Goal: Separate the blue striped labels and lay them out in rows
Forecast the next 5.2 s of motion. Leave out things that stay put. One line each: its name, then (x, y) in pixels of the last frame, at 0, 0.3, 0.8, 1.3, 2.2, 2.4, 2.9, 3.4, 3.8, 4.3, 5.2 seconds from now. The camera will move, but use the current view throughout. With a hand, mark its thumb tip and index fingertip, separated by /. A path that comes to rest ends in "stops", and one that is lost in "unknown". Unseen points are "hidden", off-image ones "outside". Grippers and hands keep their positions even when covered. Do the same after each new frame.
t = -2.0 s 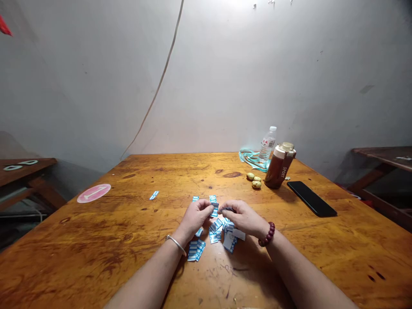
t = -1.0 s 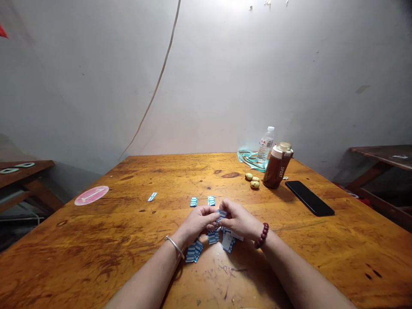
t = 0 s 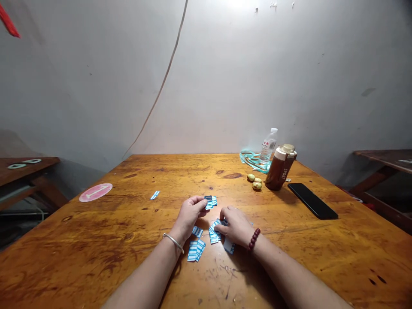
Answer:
small stack of blue striped labels: (209, 203) (210, 204) (219, 214) (219, 213) (219, 209) stops
left hand: (209, 201)/(208, 202) (211, 203)/(209, 205) (221, 212)/(218, 216) (222, 212)/(218, 217) (218, 210)/(217, 209) (219, 208)/(221, 213) (217, 205)/(216, 210) (213, 207)/(216, 208) (218, 208)/(219, 211) stops
right hand: (219, 225)/(222, 221) (220, 217)/(221, 220) (223, 217)/(223, 216) (221, 213)/(222, 211) (223, 207)/(225, 208) (222, 207)/(225, 208) (221, 208)/(224, 209) (222, 207)/(221, 209) (221, 207)/(220, 206) (222, 207)/(223, 209) (220, 209)/(220, 208)

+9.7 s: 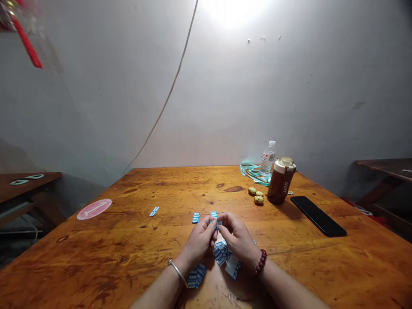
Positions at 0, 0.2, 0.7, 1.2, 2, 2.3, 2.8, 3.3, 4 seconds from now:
small stack of blue striped labels: (217, 225) (214, 220) (219, 220) (230, 217) (230, 215) stops
left hand: (217, 219)/(218, 226) (214, 216)/(215, 223) (219, 222)/(221, 229) (203, 211)/(207, 214) (207, 214)/(209, 215) (205, 214)/(208, 215) (221, 240)/(223, 239) (221, 235)/(225, 239) (225, 228)/(230, 229)
right hand: (220, 225)/(217, 222) (217, 225)/(217, 222) (225, 216)/(225, 219) (233, 212)/(231, 214) (233, 210)/(230, 210) (239, 204)/(234, 202) (234, 245)/(231, 235) (238, 263)/(229, 254) (229, 224)/(231, 227)

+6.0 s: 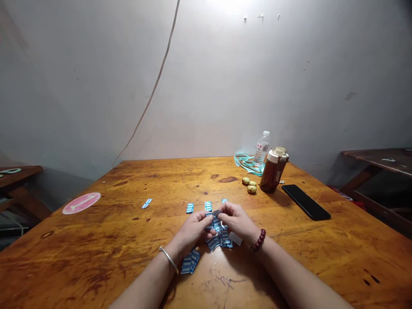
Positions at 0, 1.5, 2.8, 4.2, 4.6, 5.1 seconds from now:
left hand: (215, 215)/(217, 219) (214, 214)/(215, 215) (212, 215)/(214, 215) (216, 217)/(218, 218) (211, 213)/(211, 214) (210, 212)/(209, 213)
right hand: (219, 215)/(220, 217) (213, 214)/(213, 214) (217, 214)/(217, 217) (217, 213)/(218, 216) (237, 219)/(235, 216) (236, 216)/(238, 216)

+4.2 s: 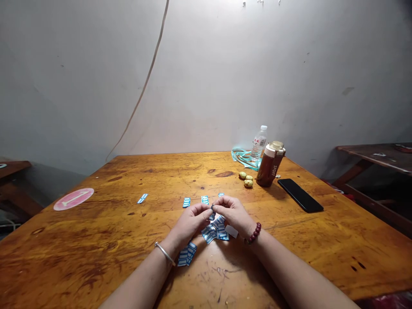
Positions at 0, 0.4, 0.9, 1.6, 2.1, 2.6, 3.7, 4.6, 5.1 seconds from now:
left hand: (212, 211)/(214, 212) (207, 207)/(207, 209) (206, 206)/(206, 207) (210, 208)/(211, 208) (209, 208)/(209, 208) (205, 204)/(204, 206) stops
right hand: (213, 208)/(214, 210) (233, 213)/(231, 210) (232, 210)/(234, 210) (213, 205)/(217, 208) (216, 206)/(217, 206) (231, 233)/(230, 230) (213, 213)/(209, 218) (234, 204)/(233, 204) (231, 208)/(231, 209)

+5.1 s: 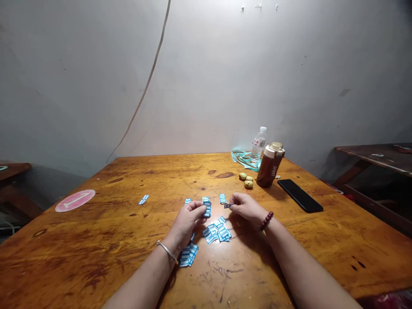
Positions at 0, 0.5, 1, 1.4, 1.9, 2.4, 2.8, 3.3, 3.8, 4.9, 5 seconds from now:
small stack of blue striped labels: (207, 209) (213, 213) (216, 215) (214, 213) (213, 213) (212, 212) stops
left hand: (207, 207)/(206, 207) (214, 212)/(212, 213) (218, 215)/(216, 218) (215, 212)/(213, 212) (214, 212)/(213, 213) (214, 210)/(210, 213) (212, 210)/(210, 209) (212, 208)/(213, 212) (209, 205)/(208, 210) stops
right hand: (232, 209)/(232, 209) (216, 216)/(219, 222) (218, 218)/(223, 221) (219, 210)/(221, 215) (215, 212)/(217, 210) (214, 208)/(216, 212) (215, 206)/(216, 208) stops

